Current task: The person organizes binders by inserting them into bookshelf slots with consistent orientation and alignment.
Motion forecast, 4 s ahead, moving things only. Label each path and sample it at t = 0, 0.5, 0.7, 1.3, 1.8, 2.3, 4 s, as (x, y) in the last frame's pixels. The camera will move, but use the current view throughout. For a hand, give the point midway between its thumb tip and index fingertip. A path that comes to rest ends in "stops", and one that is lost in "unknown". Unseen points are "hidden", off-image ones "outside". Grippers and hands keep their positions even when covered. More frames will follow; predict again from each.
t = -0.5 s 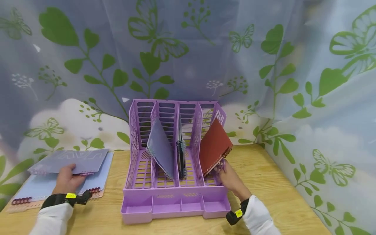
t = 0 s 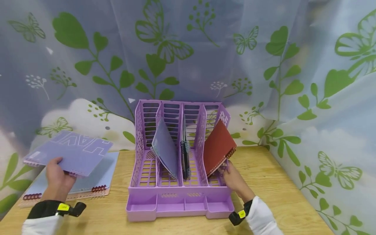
purple spiral notebook with white lettering: (81, 147) (84, 128) (98, 120) (160, 126) (168, 128) (174, 128) (179, 145)

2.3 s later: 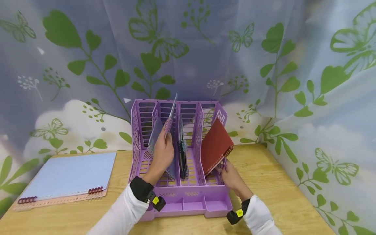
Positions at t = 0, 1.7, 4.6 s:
purple spiral notebook with white lettering: (170, 127) (176, 144) (176, 144)
light blue binder with red rings: (72, 175) (72, 175) (80, 128)
left hand: (168, 128) (62, 195) (87, 129)

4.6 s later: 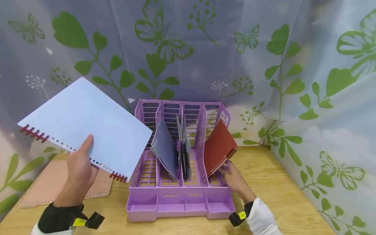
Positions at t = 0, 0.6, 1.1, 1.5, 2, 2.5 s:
light blue binder with red rings: (86, 128) (134, 118) (151, 129) (152, 135) (146, 139) (146, 139)
left hand: (92, 129) (140, 124) (156, 134) (157, 144) (100, 151) unknown

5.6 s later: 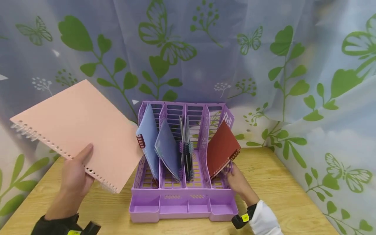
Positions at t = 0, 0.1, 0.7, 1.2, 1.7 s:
light blue binder with red rings: (148, 140) (148, 140) (148, 140) (160, 140) (152, 140)
pink spiral binder: hidden (90, 129) (141, 122) (155, 139) (145, 144)

